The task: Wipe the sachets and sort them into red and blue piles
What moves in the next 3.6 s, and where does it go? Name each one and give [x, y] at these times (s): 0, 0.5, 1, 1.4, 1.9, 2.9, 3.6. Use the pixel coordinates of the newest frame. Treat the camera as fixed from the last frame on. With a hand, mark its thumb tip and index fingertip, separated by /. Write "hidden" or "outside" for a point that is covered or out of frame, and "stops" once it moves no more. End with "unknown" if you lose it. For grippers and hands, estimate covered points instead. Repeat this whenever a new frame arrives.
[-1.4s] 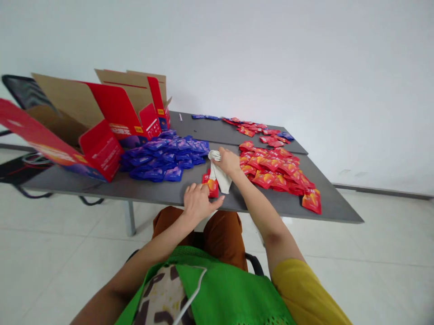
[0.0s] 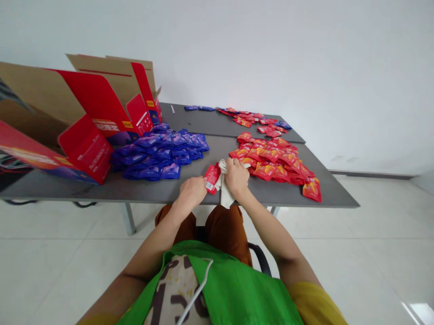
white cloth: [225, 185] [210, 198] [224, 190] [222, 186] [219, 188] [231, 174] [219, 179]
red sachet: [212, 178] [211, 169] [214, 167] [210, 173] [210, 166] [212, 175] [204, 180]
left hand: [203, 183]/[202, 186] [206, 183]/[205, 186] [205, 181]/[204, 186] [203, 182]/[203, 186] [210, 184]/[207, 191] [211, 182]/[204, 187] [210, 191]/[210, 195]
right hand: [228, 169]/[227, 166] [213, 180]/[211, 176] [215, 177]/[218, 169] [216, 172]/[222, 166] [210, 174]/[217, 169] [225, 158]/[231, 155] [214, 169]/[218, 164]

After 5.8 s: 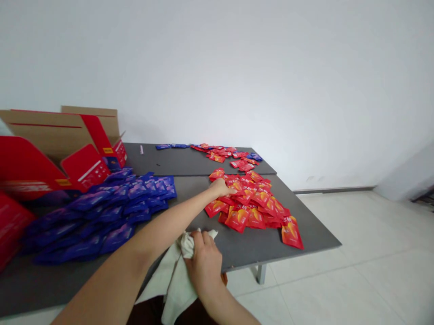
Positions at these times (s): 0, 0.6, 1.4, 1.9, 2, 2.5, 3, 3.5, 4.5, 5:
white cloth: [176, 275] [177, 272] [185, 257] [190, 249] [187, 259] [204, 253] [161, 250] [179, 227] [174, 247] [188, 238]
red sachet: [216, 157] [216, 157] [218, 158] [206, 153] [205, 150] [169, 236] [166, 225] [162, 242] [167, 226] [167, 223]

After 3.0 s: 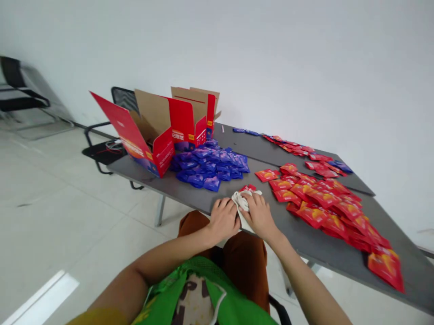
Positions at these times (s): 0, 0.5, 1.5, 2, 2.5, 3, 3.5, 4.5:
white cloth: [241, 204] [253, 196] [247, 208] [270, 205] [241, 211] [250, 205] [254, 199] [250, 225]
red sachet: [248, 190] [245, 200] [249, 189] [249, 189] [254, 190] [240, 198] [240, 197] hidden
left hand: [240, 219]/[242, 210] [237, 212]/[240, 205] [238, 213]/[238, 209] [244, 198]/[239, 197] [236, 197]/[237, 205] [241, 190]/[239, 202] [239, 193]/[239, 206] unknown
right hand: [243, 206]/[245, 195] [260, 193]/[252, 184] [244, 197]/[243, 191] [270, 191]/[272, 184] [240, 204]/[241, 195] [250, 195]/[249, 186] [252, 188]/[255, 186] [259, 214]/[255, 208]

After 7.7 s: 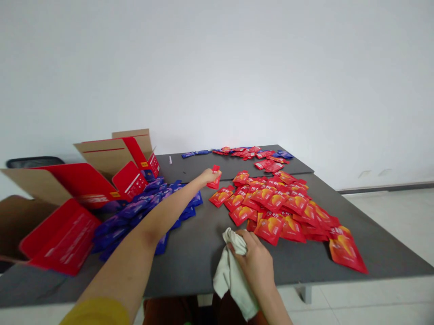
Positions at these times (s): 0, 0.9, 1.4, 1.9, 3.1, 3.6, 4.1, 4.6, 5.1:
white cloth: [231, 272] [209, 270] [208, 251] [212, 270] [216, 244] [175, 294] [200, 253] [188, 297] [203, 260]
red sachet: [214, 178] [191, 252] [189, 250] [192, 249] [196, 236] [200, 246] [177, 260] [181, 247] [179, 257]
left hand: [221, 175]/[216, 182] [185, 284]/[180, 261] [191, 284]/[193, 274] [191, 282]/[195, 274] [207, 260]/[195, 234] [180, 253]/[186, 250] [176, 259]/[183, 251] [172, 269]/[179, 255] [175, 259]/[182, 247]
right hand: [233, 244]/[235, 238] [202, 248]/[204, 235] [194, 232]/[201, 219] [199, 246]/[200, 231] [209, 226]/[216, 207] [174, 272]/[181, 248] [202, 230]/[199, 224] [173, 277]/[171, 267] [192, 236]/[190, 229]

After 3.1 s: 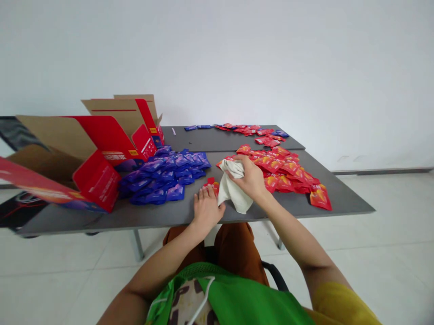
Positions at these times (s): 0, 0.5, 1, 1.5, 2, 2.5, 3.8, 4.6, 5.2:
white cloth: [232, 186] [201, 218] [214, 199] [210, 221] [218, 201] [211, 214] [226, 205] [220, 223] [223, 220]
red sachet: [211, 187] [216, 191] [198, 200] [201, 191] [199, 199] [196, 206] [206, 197] [208, 156] hidden
left hand: [220, 202]/[209, 185] [202, 195]/[204, 195] [199, 199]/[202, 195] [196, 205]/[200, 197] [197, 200]/[200, 193] [196, 198]/[200, 196] [205, 201]/[197, 194] [196, 156]/[191, 143] unknown
right hand: [227, 173]/[232, 160] [198, 206]/[202, 191] [216, 183]/[212, 179] [198, 209]/[194, 204] [209, 184]/[207, 180] [200, 199]/[198, 192] [225, 185]/[224, 182] [227, 197]/[224, 195] [233, 199]/[227, 193]

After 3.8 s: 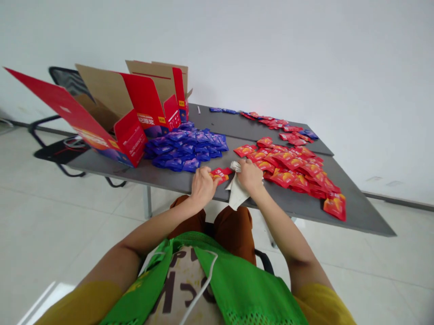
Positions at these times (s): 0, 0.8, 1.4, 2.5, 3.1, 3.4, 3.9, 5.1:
white cloth: [237, 188] [228, 201] [232, 199] [241, 185] [241, 184] [241, 183] [241, 182] [229, 173]
red sachet: [220, 175] [233, 135] hidden hidden hidden hidden hidden hidden
red sachet: hidden hidden hidden hidden [289, 134] [294, 134] [272, 112] [223, 183]
left hand: [219, 179]/[212, 170] [222, 132]/[220, 119] unknown
right hand: [241, 169]/[239, 166] [241, 180]/[237, 178] [245, 184]/[240, 178] [248, 188]/[246, 175] unknown

